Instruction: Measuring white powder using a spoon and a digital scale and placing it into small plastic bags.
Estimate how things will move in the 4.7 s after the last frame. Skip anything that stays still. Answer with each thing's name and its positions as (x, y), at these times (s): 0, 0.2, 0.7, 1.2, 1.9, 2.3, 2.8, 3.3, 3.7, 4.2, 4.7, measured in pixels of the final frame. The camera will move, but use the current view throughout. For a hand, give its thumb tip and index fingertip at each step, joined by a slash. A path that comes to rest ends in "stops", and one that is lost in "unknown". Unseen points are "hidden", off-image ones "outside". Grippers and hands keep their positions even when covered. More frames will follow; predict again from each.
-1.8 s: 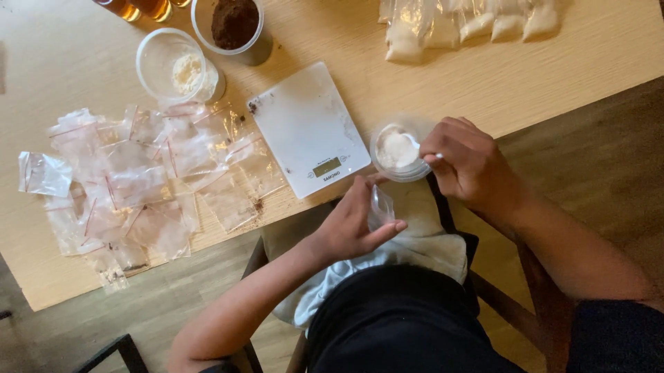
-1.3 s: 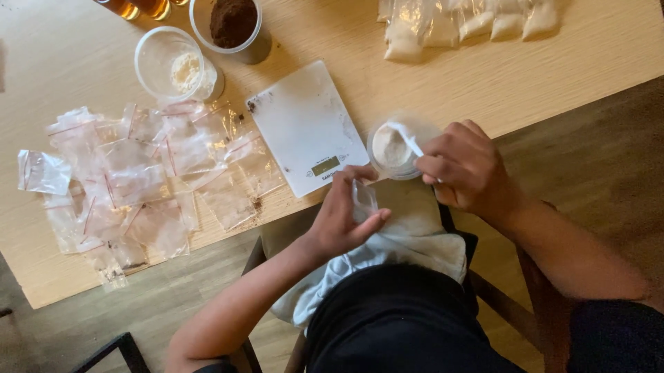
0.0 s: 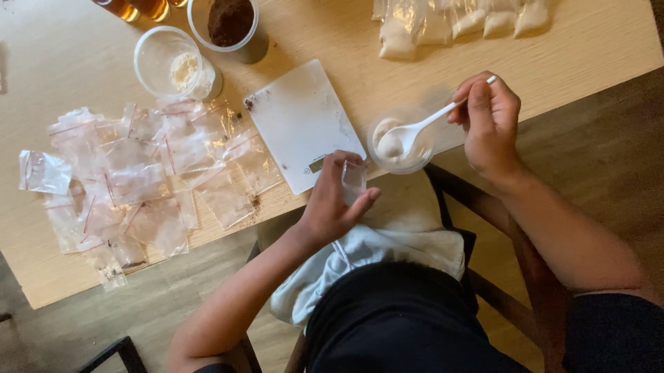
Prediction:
white plastic spoon: (434, 117) (440, 113) (438, 134) (423, 153) (431, 171) (428, 135) (415, 134) (427, 127) (434, 120) (440, 134) (415, 159)
small clear zip bag: (354, 182) (353, 179) (362, 183) (368, 190) (365, 190) (363, 191) (363, 193) (361, 190) (355, 186) (360, 188) (363, 193)
left hand: (375, 194)/(356, 160) (375, 188)/(352, 162) (385, 197)/(360, 169) (391, 204)/(363, 173) (386, 201)/(367, 173) (388, 198)/(365, 164) (389, 204)/(366, 158) (387, 204)/(365, 159) (379, 199)/(355, 171) (382, 201)/(357, 174) (385, 204)/(360, 173)
right hand: (481, 82)/(455, 103) (491, 75)/(467, 96) (496, 96)/(474, 115) (469, 126)/(447, 138) (492, 174)/(461, 173) (449, 157)/(436, 145) (440, 131)/(423, 136) (470, 97)/(445, 116) (489, 82)/(462, 101) (495, 99)/(474, 116) (463, 134)/(442, 144)

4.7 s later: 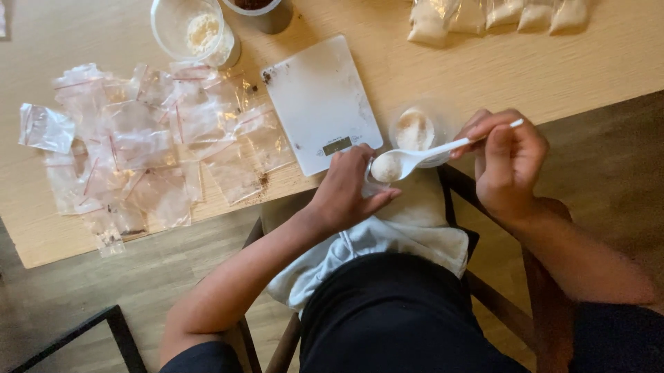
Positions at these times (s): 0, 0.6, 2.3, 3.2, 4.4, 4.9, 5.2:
white plastic spoon: (440, 150) (413, 195) (486, 102) (445, 125) (437, 124) stops
small clear zip bag: (376, 181) (380, 183) outside (222, 177) (344, 150) (335, 136) (352, 129)
left hand: (398, 195)/(375, 160) (395, 197)/(379, 167) outside (236, 204)/(202, 160) (332, 158)/(328, 152) (327, 136)/(325, 143) (328, 136)/(337, 129)
right hand: (496, 128)/(470, 137) (449, 233)/(427, 212) (541, 104)/(527, 116) (477, 123)/(469, 97) (370, 147)/(371, 140) (361, 142)/(366, 129) (370, 130)/(375, 117)

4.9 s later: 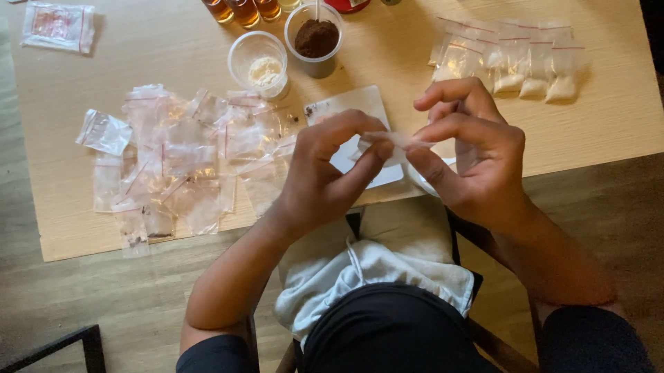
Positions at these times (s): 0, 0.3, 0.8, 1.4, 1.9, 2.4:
small clear zip bag: (392, 145) (406, 141) (386, 144) (416, 140) (512, 59) (550, 54)
left hand: (389, 143)/(383, 150) (389, 143)/(393, 140) (388, 142)/(383, 145) (394, 178)/(372, 93) (327, 117)/(318, 91) (278, 104)/(278, 91)
right hand: (413, 151)/(415, 144) (422, 141)/(423, 134) (407, 146)/(410, 145) (443, 118)/(447, 121) (527, 50)/(528, 52) (587, 27)/(590, 18)

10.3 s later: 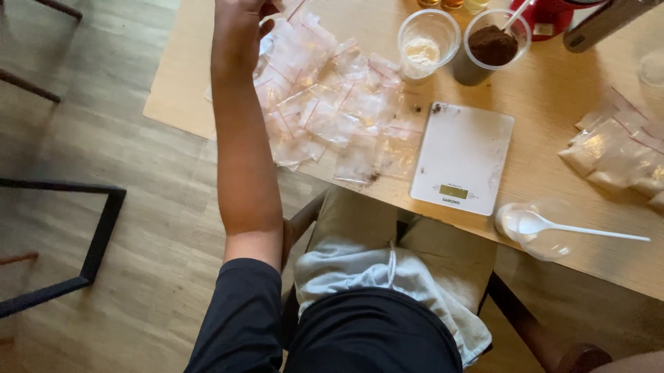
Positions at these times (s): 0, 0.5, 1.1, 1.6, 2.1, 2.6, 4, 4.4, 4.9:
white plastic spoon: (573, 229) (573, 229) (573, 229) (573, 229) (573, 229) (573, 229) (573, 229) (573, 229) (548, 236)
small clear zip bag: (290, 15) (531, 78) (541, 158) (524, 181) (501, 202) (499, 201) (501, 184) (493, 188) (494, 207)
left hand: outside (513, 58)/(488, 86) (531, 152)/(517, 158) (533, 226)/(550, 143) (504, 240)/(530, 192) (505, 239)/(520, 189) (512, 137)/(523, 182) (511, 151)/(526, 189) (505, 222)/(497, 211)

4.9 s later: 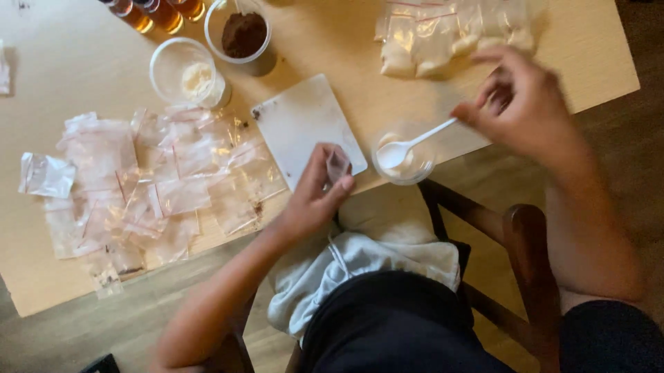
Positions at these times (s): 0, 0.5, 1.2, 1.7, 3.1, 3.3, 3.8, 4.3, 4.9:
white plastic spoon: (423, 137) (422, 128) (426, 131) (429, 123) (421, 148) (414, 157) (398, 192) (438, 126) (412, 136)
small clear zip bag: (337, 168) (365, 201) (370, 204) (366, 198) (355, 193) (353, 194) (360, 199) (359, 198) (364, 201)
left hand: (351, 176)/(346, 166) (380, 223)/(370, 189) (386, 222)/(379, 180) (380, 220)/(373, 181) (378, 213)/(357, 179) (378, 215)/(356, 176) (383, 214)/(362, 183) (383, 216)/(363, 184) (387, 218)/(370, 177)
right hand: (451, 110)/(470, 59) (430, 120)/(422, 123) (434, 117)/(423, 130) (450, 94)/(437, 111) (459, 125)/(449, 134) (452, 137)/(440, 143) (423, 202)/(416, 196) (479, 117)/(461, 119) (427, 125)/(420, 132)

